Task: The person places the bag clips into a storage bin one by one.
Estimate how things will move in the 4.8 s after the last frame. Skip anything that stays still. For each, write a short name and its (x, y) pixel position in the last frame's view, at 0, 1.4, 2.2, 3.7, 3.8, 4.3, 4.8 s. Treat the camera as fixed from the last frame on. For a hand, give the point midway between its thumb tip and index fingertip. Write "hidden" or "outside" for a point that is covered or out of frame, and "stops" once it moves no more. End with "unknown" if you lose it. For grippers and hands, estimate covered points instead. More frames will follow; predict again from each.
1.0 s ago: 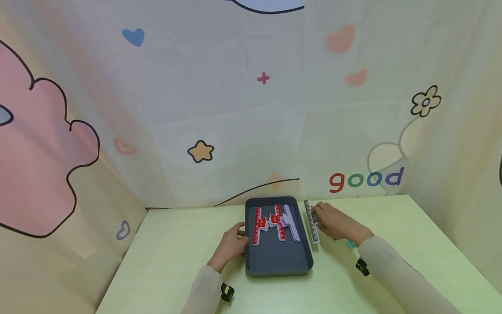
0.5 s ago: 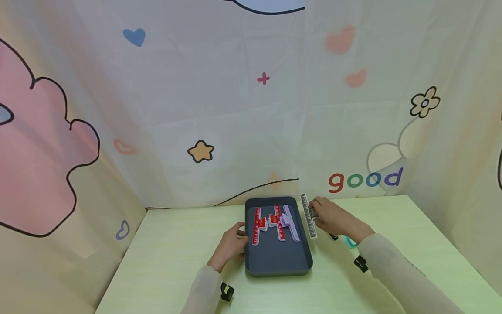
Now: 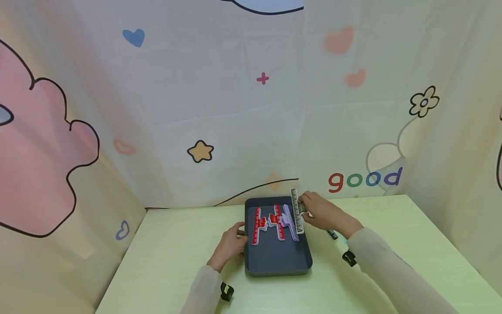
olive and white patterned bag clip: (298, 210) (262, 217) (257, 224) (252, 224) stops
right hand: (300, 205) (266, 211) (261, 216) (265, 208) (268, 207) (284, 205) (302, 202)

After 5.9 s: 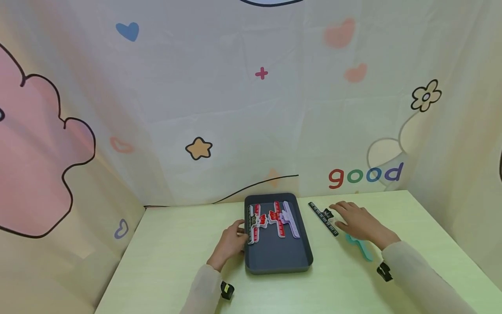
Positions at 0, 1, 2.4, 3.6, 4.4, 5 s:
turquoise bag clip: (358, 240) (358, 240) (357, 236) (345, 224) (322, 212) (300, 209)
right hand: (330, 211) (342, 232) (341, 230) (330, 220) (309, 210) (290, 207)

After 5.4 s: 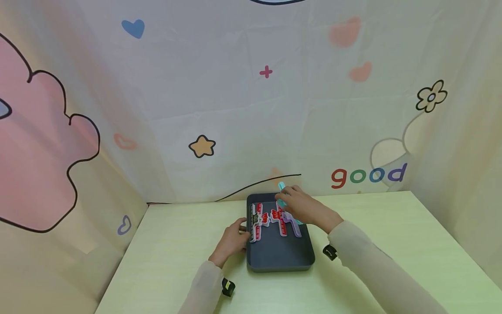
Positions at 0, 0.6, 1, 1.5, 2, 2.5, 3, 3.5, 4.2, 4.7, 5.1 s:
turquoise bag clip: (289, 204) (280, 205) (278, 211) (278, 217) stops
right hand: (280, 201) (271, 203) (269, 207) (268, 212) (269, 209) (273, 204) (283, 199) (301, 195) (318, 199) (322, 203) (325, 207)

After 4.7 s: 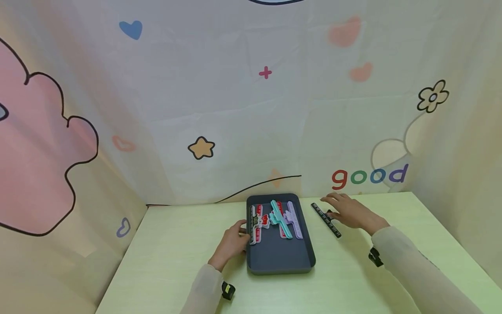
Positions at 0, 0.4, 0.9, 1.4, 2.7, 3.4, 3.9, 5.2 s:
black patterned bag clip: (327, 220) (327, 220) (327, 220) (326, 221) (326, 214) (321, 208) (311, 207) (278, 222)
right hand: (322, 205) (326, 209) (325, 213) (324, 215) (325, 209) (321, 203) (313, 202) (281, 215)

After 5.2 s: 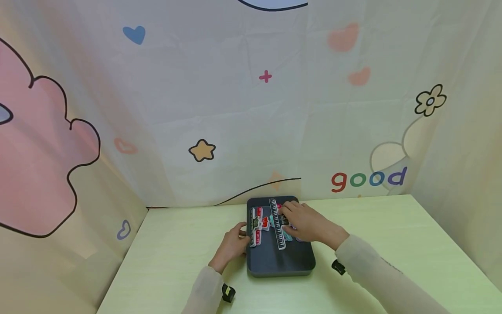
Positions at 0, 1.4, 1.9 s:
black patterned bag clip: (278, 223) (268, 244) (267, 248)
right hand: (281, 217) (271, 236) (270, 236)

